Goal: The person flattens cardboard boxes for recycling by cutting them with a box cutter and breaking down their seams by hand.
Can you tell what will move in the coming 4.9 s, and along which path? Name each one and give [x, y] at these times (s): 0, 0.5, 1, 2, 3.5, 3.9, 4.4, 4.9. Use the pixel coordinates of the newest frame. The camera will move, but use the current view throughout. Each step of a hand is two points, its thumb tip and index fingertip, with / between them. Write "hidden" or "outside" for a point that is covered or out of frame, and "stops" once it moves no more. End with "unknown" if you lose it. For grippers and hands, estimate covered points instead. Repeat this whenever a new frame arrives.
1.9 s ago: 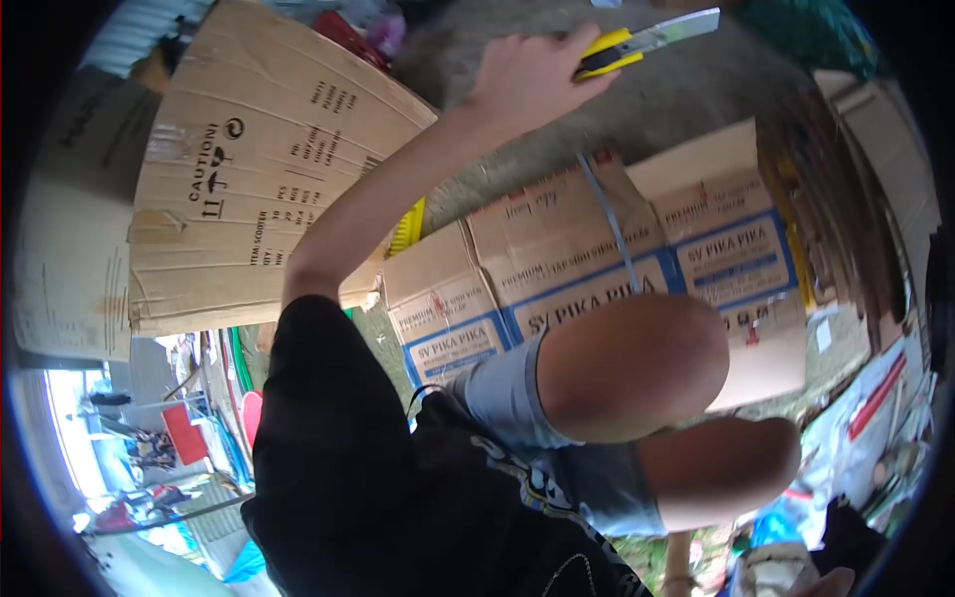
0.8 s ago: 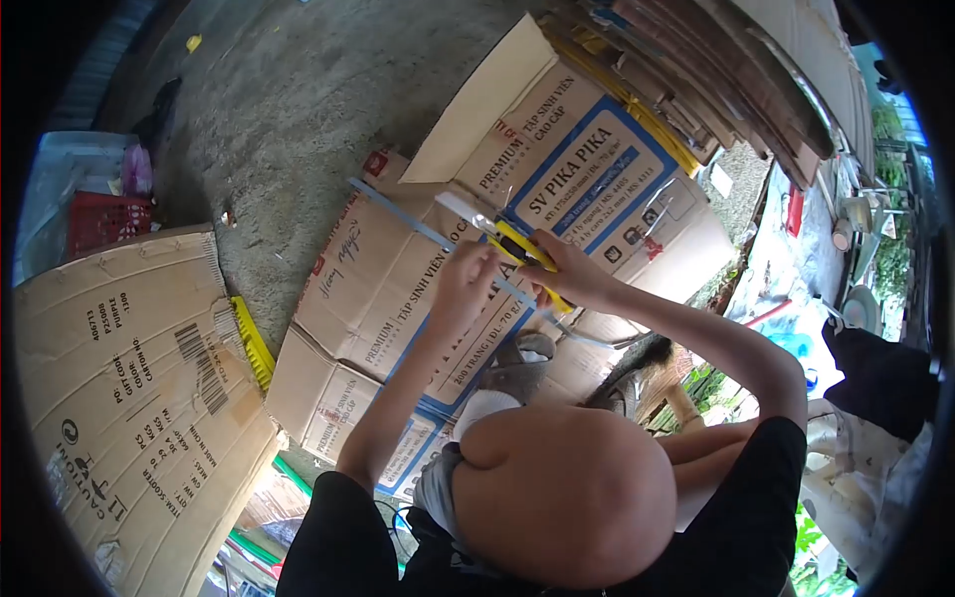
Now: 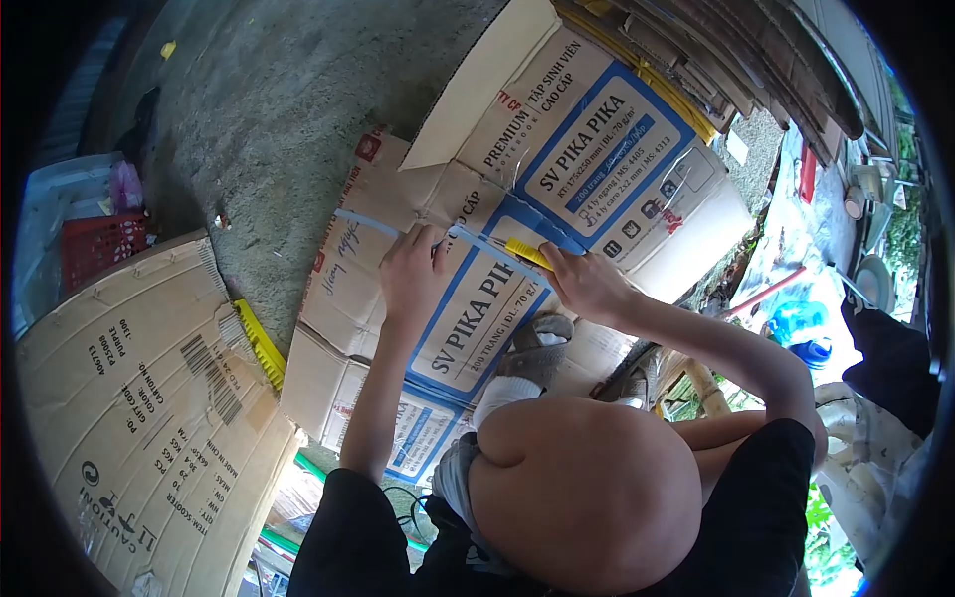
yellow box cutter: [522, 251] [530, 265] [579, 285] [630, 312] [658, 272] [662, 240] [862, 243] [821, 265]
strip of blue tape: [501, 255] [487, 254] [512, 266] [534, 275] [562, 257] [598, 243] [752, 254] hidden
left hand: [445, 243]/[434, 246] [460, 288]/[449, 291] [475, 310]/[465, 315] [468, 321]/[461, 326] [377, 299]/[365, 297] [444, 223]/[438, 204] [579, 276]/[604, 248] [583, 275]/[604, 243]
right hand: [544, 274]/[550, 257] [551, 288]/[555, 273] [600, 308]/[605, 290] [648, 329]/[652, 317] [678, 286]/[675, 280] [680, 250]/[663, 273] [867, 274]/[872, 257] [831, 291]/[833, 269]

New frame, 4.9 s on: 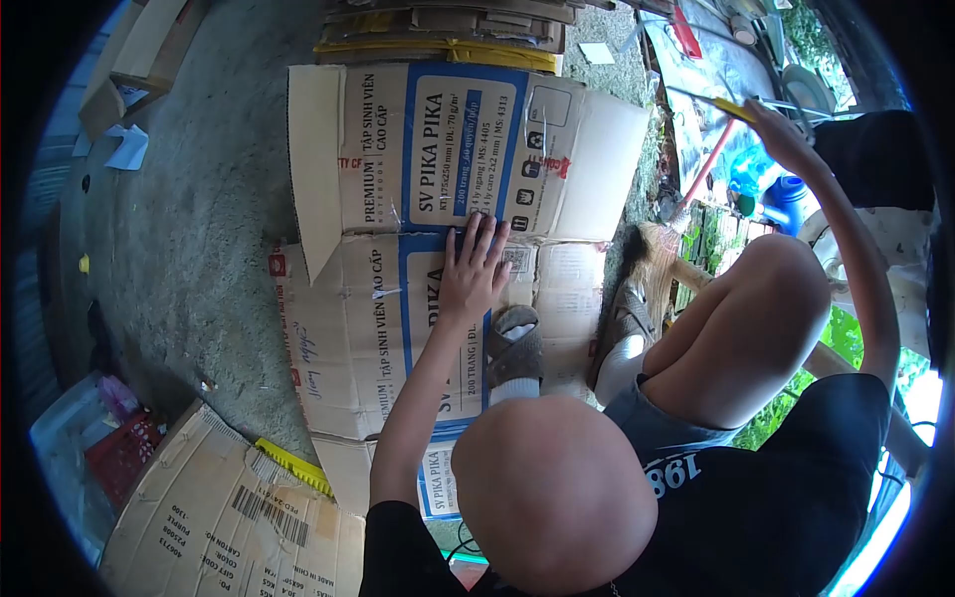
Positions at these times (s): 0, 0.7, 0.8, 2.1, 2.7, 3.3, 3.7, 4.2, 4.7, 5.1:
yellow box cutter: [731, 107] [643, 160] [643, 162] [637, 103] [672, 98] [383, 248] [390, 231] [387, 232] [383, 231] [369, 243]
flattened SV Pika Pika cardboard box: [445, 306] [438, 314] [439, 318] [465, 311] [444, 329] [435, 355] [437, 357] [429, 370] [433, 361] [449, 344]
left hand: [505, 264]/[504, 225] [401, 197]/[338, 173] [400, 198]/[338, 175] [269, 285]/[281, 295] [415, 317]/[397, 293] [405, 323]/[384, 308] [310, 435]/[303, 437] [393, 482]/[389, 480] [381, 435]/[359, 437] [383, 434]/[361, 436]
right hand: [756, 125]/[745, 104] [680, 173]/[661, 148] [680, 176]/[661, 152] [642, 120]/[637, 122] [666, 108]/[667, 96] [368, 284]/[378, 272] [374, 273]/[384, 269] [372, 278]/[379, 272] [364, 277]/[374, 271] [346, 284]/[360, 274]

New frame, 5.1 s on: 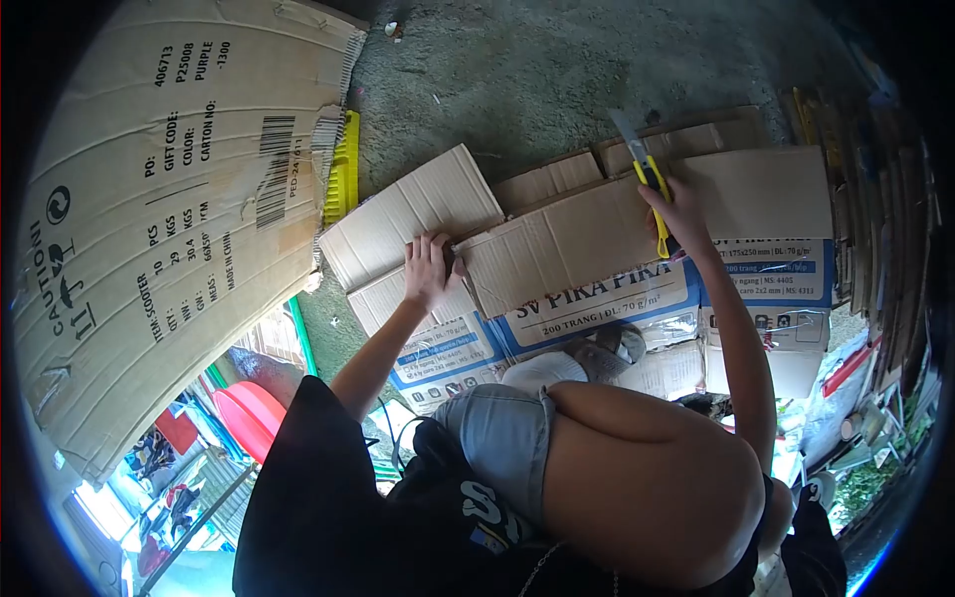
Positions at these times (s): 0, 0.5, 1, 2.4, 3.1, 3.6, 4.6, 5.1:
yellow box cutter: [651, 179] [552, 172] [667, 145] [660, 63] stops
flattened SV Pika Pika cardboard box: [589, 294] [584, 298] [591, 295] [616, 284] [601, 294] [589, 309] [600, 289] [594, 285]
left hand: [459, 261]/[444, 237] [459, 261]/[445, 237] [461, 261]/[445, 234] [459, 256]/[442, 226] [457, 261]/[444, 231] [459, 258]/[444, 233] [394, 356]/[374, 348] [381, 349]/[372, 349]
right hand: [645, 187]/[651, 195] [567, 192]/[570, 172] [693, 164]/[690, 132] unknown

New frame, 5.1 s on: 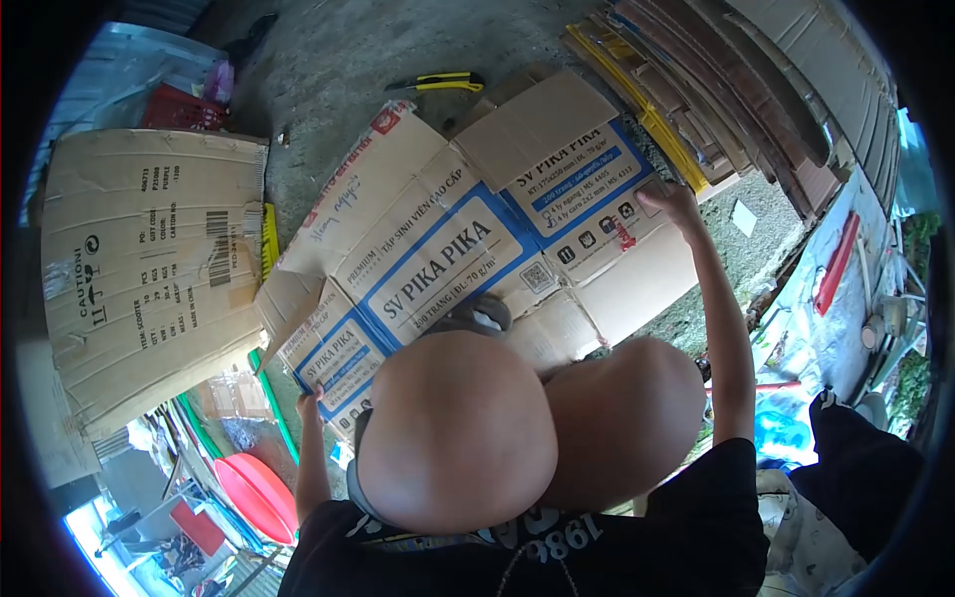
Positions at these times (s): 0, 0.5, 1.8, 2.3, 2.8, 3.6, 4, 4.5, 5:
flattened SV Pika Pika cardboard box: [443, 273] [438, 207] [313, 239] [335, 262] [342, 266] [417, 226] [427, 225] [426, 225] [419, 224]
left hand: [318, 385]/[314, 388] [309, 314]/[291, 321] [209, 316]/[224, 303] [210, 326]/[230, 321] [211, 304]/[218, 312] [297, 232]/[294, 242] stops
right hand: [636, 198]/[644, 183] [658, 144]/[662, 140] [241, 171]/[279, 158] [325, 253]/[262, 206] [320, 265]/[314, 223] [330, 192]/[358, 180] [337, 186]/[361, 181] [347, 194]/[345, 179] [350, 202]/[353, 190]

